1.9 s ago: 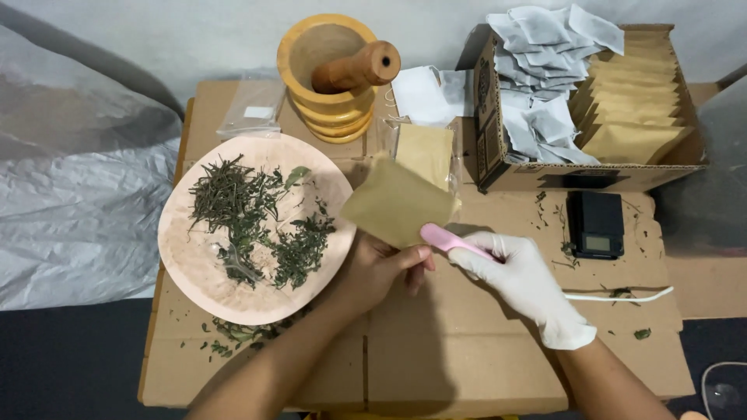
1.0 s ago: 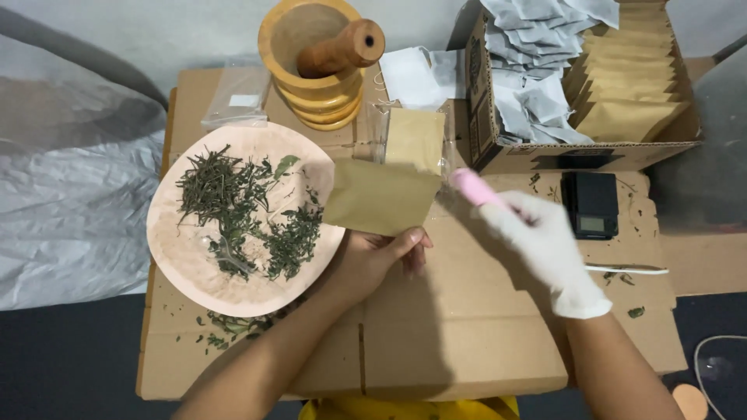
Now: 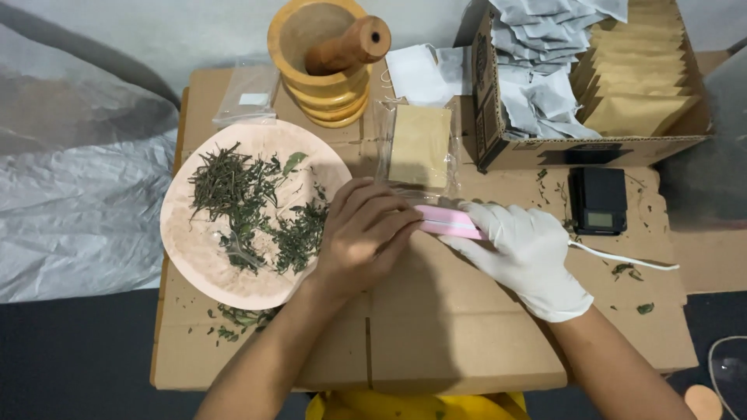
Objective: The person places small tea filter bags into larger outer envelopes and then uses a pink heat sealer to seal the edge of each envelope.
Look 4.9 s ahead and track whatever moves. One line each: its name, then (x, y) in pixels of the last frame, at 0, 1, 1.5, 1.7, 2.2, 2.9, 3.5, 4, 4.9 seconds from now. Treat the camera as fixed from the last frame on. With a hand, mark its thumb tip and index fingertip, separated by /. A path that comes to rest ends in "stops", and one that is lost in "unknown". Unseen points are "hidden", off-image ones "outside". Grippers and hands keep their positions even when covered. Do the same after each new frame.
brown paper envelope: (394, 197) (367, 213) (374, 214) (377, 216) (382, 217) (406, 222) (413, 230) (413, 242) (420, 251)
pink heat sealer: (455, 223) (444, 228) (447, 219) (449, 215) (455, 210) (480, 195) (471, 220) (458, 229) (457, 237)
left hand: (419, 222)/(419, 215) (410, 254)/(425, 239) (402, 251)/(419, 242) (404, 253)/(418, 246) (410, 260)/(420, 250) (384, 209)/(379, 202) (396, 208)/(392, 202) (412, 220)/(409, 210) (415, 223)/(412, 221)
right hand: (448, 229)/(464, 205) (445, 237)/(429, 201) (445, 225)/(435, 191) (448, 221)/(437, 189) (445, 213)/(443, 185) (471, 212)/(477, 168) (458, 248)/(465, 191) (450, 251)/(460, 228) (435, 247)/(449, 230)

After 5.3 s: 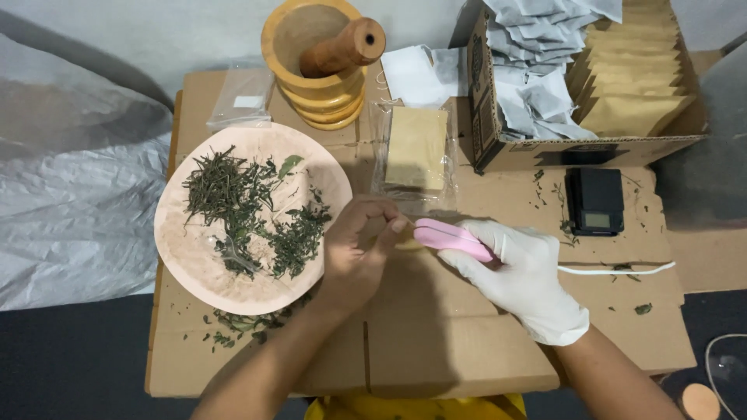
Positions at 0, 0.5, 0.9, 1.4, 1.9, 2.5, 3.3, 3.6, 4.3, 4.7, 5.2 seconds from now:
brown paper envelope: (407, 239) (388, 224) (343, 203) (416, 231) (416, 245) (399, 230) (413, 232) (409, 232) (401, 231) (386, 237) (359, 218)
pink heat sealer: (453, 239) (458, 242) (478, 228) (451, 235) (454, 237) (449, 232) (445, 239) (445, 241) stops
left hand: (405, 216)/(397, 218) (363, 197)/(368, 196) (305, 174)/(311, 170) (411, 225)/(403, 219) (410, 220)/(407, 218) (388, 202)/(388, 203) (406, 225)/(401, 223) (399, 224)/(400, 226) (394, 209)/(395, 211) (368, 193)/(368, 200) (325, 183)/(328, 176)
right hand: (435, 249)/(448, 233) (432, 254)/(447, 237) (452, 240)/(463, 218) (445, 258)/(461, 230) (424, 252)/(439, 228) (421, 247)/(438, 225) (428, 259)/(438, 233) (422, 248)/(431, 233) (426, 255)/(436, 243) (419, 258)/(428, 245) (432, 260)/(443, 238)

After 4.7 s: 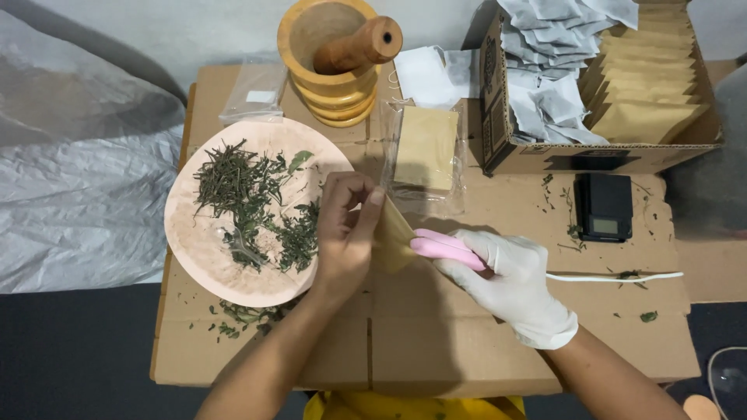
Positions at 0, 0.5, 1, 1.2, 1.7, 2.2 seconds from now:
brown paper envelope: (392, 236) (366, 215) (414, 254) (408, 256) (424, 239) (425, 246)
pink heat sealer: (448, 249) (452, 246) (448, 236) (449, 236) (464, 227) (459, 232)
left hand: (376, 191)/(375, 198) (333, 180)/(337, 173) (417, 226)/(412, 223) (413, 223)/(411, 223) (437, 230)/(433, 216) (439, 233)/(436, 217)
right hand: (425, 257)/(435, 244) (437, 260)/(449, 238) (438, 264)/(452, 233) (439, 252)/(455, 232) (450, 245)/(466, 227) (440, 243)/(455, 227)

